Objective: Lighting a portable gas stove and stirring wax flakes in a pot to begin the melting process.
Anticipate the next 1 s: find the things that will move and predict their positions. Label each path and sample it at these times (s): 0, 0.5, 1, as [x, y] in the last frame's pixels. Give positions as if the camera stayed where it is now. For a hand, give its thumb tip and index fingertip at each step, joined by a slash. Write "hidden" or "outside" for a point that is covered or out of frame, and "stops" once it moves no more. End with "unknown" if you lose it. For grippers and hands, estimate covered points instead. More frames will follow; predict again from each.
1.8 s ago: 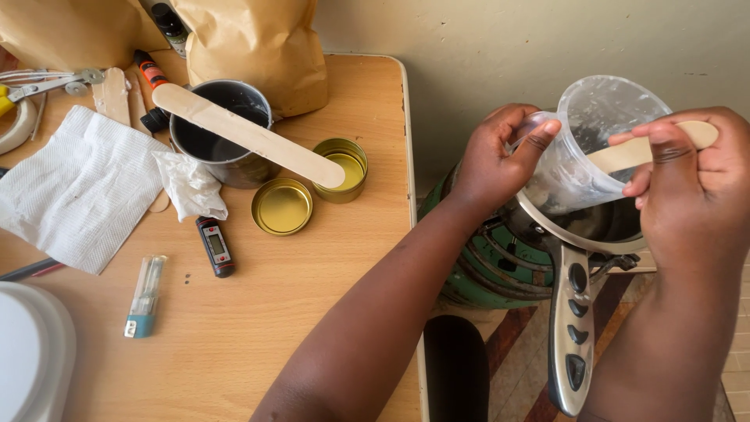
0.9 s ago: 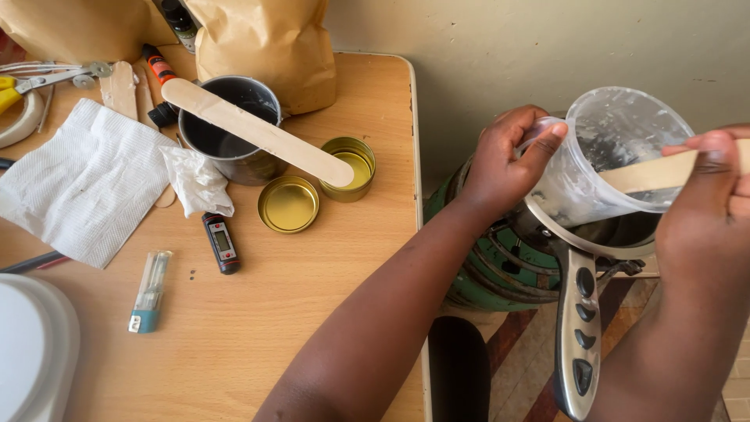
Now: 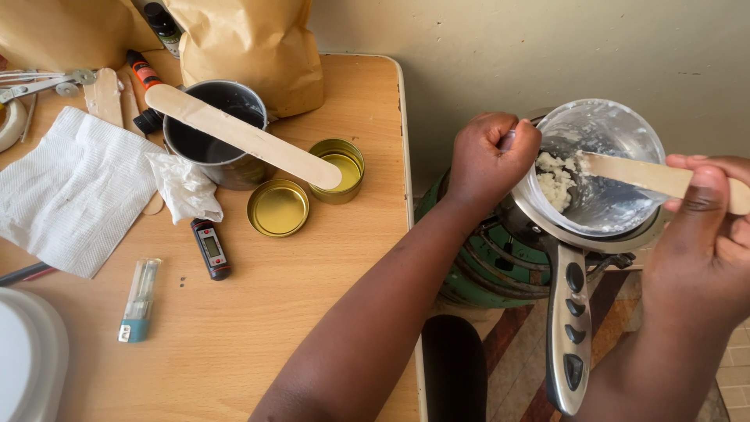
wooden stirring stick: [662, 179] [613, 175] [627, 168]
right hand: [719, 168]/[693, 167] [647, 149]/[625, 161] [673, 151]/[659, 154]

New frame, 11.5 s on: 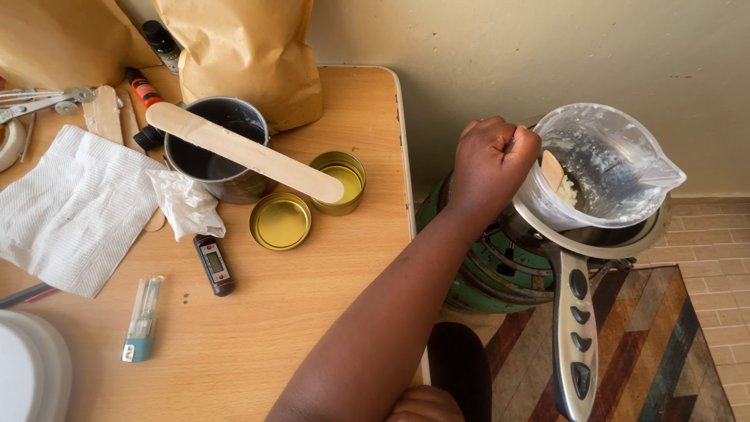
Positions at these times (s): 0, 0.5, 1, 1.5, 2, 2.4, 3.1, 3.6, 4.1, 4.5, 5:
wooden stirring stick: [552, 171] [552, 171] [552, 171] [645, 164] [626, 166] [656, 193] [673, 165] [616, 166] [645, 165] [605, 175] [642, 177]
left hand: [522, 132]/[505, 165] [523, 133]/[506, 164] [528, 140]/[503, 166] [526, 141]/[505, 171] [526, 143]/[503, 168] [526, 145]/[501, 169] [521, 145]/[497, 166] [519, 145]/[496, 165] [522, 145]/[497, 166] stops

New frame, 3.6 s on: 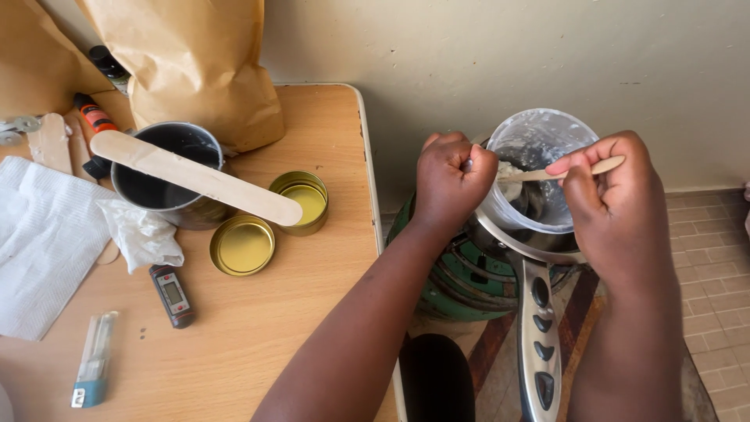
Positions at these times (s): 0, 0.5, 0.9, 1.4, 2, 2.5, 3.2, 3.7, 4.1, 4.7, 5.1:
wooden stirring stick: [560, 172] [585, 170] [551, 181] [582, 182] [557, 177] [570, 184] [570, 194] [563, 190] [585, 175] [559, 183] [576, 164]
right hand: [580, 163]/[579, 168] [611, 154]/[622, 161] [556, 178]/[570, 176] [598, 174]/[615, 176] [578, 166]/[569, 167] [602, 157]/[586, 169] [596, 167]/[582, 174] [582, 196]/[548, 183] [611, 164]/[589, 169] [581, 170]/[558, 172] [606, 142]/[590, 152]

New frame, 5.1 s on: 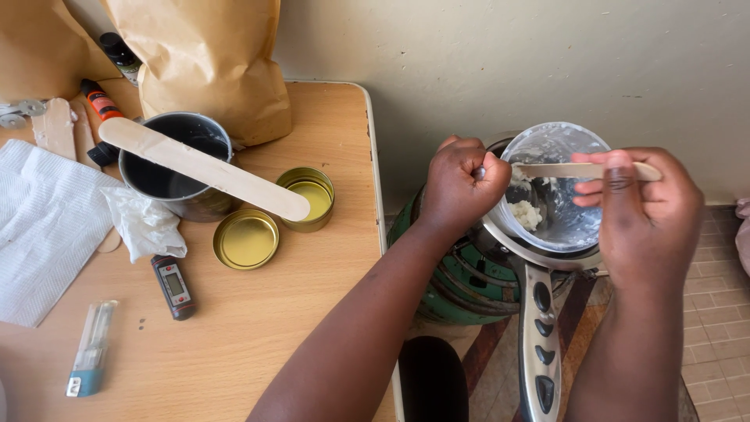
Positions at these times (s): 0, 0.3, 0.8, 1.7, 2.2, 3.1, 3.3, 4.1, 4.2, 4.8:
clear plastic measuring jug: [554, 188] [552, 181] [561, 188] [553, 179] [553, 181] [554, 181] [552, 176] [546, 163] [547, 162] [554, 180]
wooden stirring stick: [586, 171] [564, 189] [611, 200] [597, 185] [576, 187] [620, 199] [590, 196] [586, 200] [588, 200] [585, 223]
left hand: [490, 162]/[465, 179] [490, 162]/[466, 182] [491, 162]/[466, 181] [485, 161]/[461, 178] [488, 162]/[464, 182] [485, 159]/[461, 178] [479, 158]/[457, 175] [472, 146]/[445, 169] [472, 147]/[446, 170] [479, 161]/[454, 175]
right hand: [617, 151]/[599, 160] [580, 174]/[567, 190] [634, 165]/[627, 185] [607, 183]/[613, 190] [589, 172]/[589, 189] [644, 159]/[657, 173] [612, 182]/[627, 175] [571, 328]/[510, 307] [557, 325]/[505, 303] [552, 323]/[506, 306]

